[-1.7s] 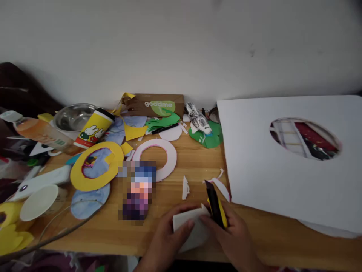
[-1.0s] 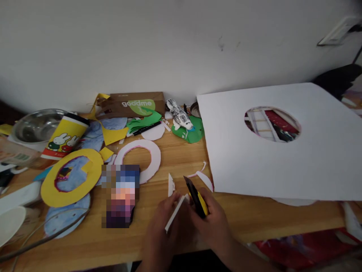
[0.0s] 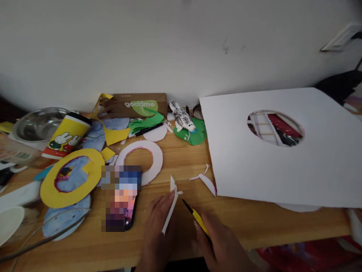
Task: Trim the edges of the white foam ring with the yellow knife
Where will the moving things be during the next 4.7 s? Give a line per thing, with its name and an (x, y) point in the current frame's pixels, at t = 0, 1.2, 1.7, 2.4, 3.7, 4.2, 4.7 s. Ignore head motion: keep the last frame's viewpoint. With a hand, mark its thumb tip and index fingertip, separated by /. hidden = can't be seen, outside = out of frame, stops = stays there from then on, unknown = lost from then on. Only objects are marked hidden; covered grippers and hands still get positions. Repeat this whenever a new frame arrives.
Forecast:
yellow and black utility knife: (199, 219) (191, 217) (195, 206) (173, 190) (190, 188) (191, 189) (180, 196)
white foam ring: (140, 162) (140, 162) (140, 162) (140, 162) (140, 162) (140, 162) (142, 171)
small white foam square: (170, 212) (167, 221) (153, 205) (163, 231) (178, 195) (179, 195) (181, 194)
black smartphone: (124, 199) (124, 199) (124, 199) (124, 199) (111, 191) (75, 189) (74, 190)
left hand: (168, 211)/(175, 195) (170, 219)/(170, 208) (148, 199)/(143, 186) (172, 245)/(160, 206) (120, 187)/(87, 179) (109, 177)/(92, 167) (148, 193)/(153, 181)
right hand: (201, 227)/(191, 209) (196, 225)/(186, 213) (195, 218)/(193, 197) (174, 192)/(170, 188) (188, 192)/(190, 179) (194, 190)/(192, 182) (189, 204)/(186, 194)

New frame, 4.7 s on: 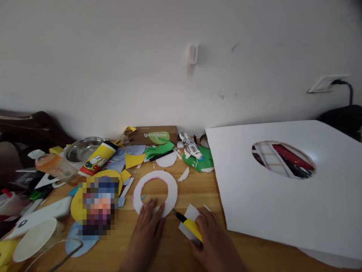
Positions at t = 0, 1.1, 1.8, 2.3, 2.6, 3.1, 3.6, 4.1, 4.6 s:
yellow and black utility knife: (189, 225) (173, 220) (207, 196) (183, 219) (209, 221) (202, 221) (187, 229) (187, 232) (191, 232)
white foam ring: (155, 194) (173, 221) (173, 211) (173, 213) (172, 212) (145, 196) (143, 206) (153, 209) (157, 208)
small white foam square: (191, 223) (172, 213) (205, 185) (202, 184) stops
left hand: (159, 218)/(164, 206) (155, 240)/(159, 218) (154, 209)/(159, 211) (131, 231)/(137, 207) (167, 246)/(176, 226) (109, 211)/(125, 200) (125, 216)/(129, 214) (137, 219)/(143, 227) (166, 231)/(162, 220)
right hand: (199, 236)/(195, 224) (179, 229)/(174, 220) (209, 199)/(209, 195) (189, 224)/(181, 212) (206, 225)/(201, 220) (206, 234)/(201, 212) (194, 244)/(183, 223) (194, 239)/(187, 222) (196, 237)/(188, 221)

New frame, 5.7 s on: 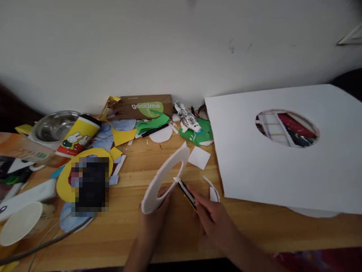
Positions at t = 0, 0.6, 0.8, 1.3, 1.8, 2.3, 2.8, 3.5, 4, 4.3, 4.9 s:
yellow and black utility knife: (190, 197) (193, 206) (193, 201) (186, 200) (185, 199) (185, 198) (192, 204) (186, 201) (185, 201) (186, 205) (220, 191)
white foam ring: (165, 180) (166, 181) (161, 180) (166, 184) (166, 184) (163, 181) (149, 166) (165, 173) (181, 183) (182, 186) (174, 200)
left hand: (171, 193)/(171, 187) (172, 193)/(172, 187) (171, 193)/(171, 188) (169, 197)/(167, 191) (169, 197)/(168, 192) (169, 196)/(169, 191) (157, 192)/(154, 190) (157, 201)/(156, 193) (165, 210)/(166, 201) (165, 213)/(168, 211) (167, 235)/(170, 215)
right hand: (196, 202)/(187, 188) (194, 200)/(186, 190) (196, 207)/(188, 187) (191, 210)/(184, 194) (191, 208)/(183, 193) (192, 206)/(185, 192) (199, 214)/(189, 200) (182, 207)/(177, 195) (178, 208)/(173, 197) (177, 209)/(175, 200) (204, 192)/(201, 172)

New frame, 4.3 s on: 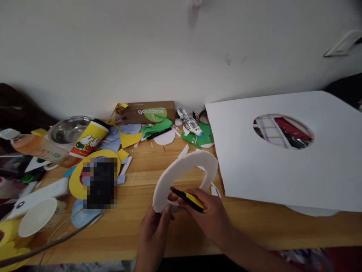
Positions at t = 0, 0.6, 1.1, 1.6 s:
yellow and black utility knife: (189, 199) (219, 183) (203, 194) (211, 230)
white foam ring: (186, 181) (178, 193) (176, 191) (164, 225)
left hand: (170, 205)/(173, 206) (172, 226)/(174, 207) (169, 214)/(169, 186) (161, 192)/(174, 214)
right hand: (181, 203)/(179, 195) (204, 183)/(202, 168) (187, 199)/(186, 176) (215, 233)/(200, 214)

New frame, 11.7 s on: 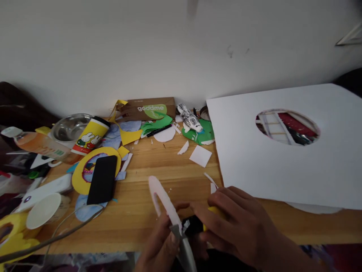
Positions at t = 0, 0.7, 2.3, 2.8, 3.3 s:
right hand: (203, 234)/(193, 210) (206, 234)/(196, 209) (202, 226)/(194, 208) (200, 225)/(193, 205) (204, 231)/(196, 212)

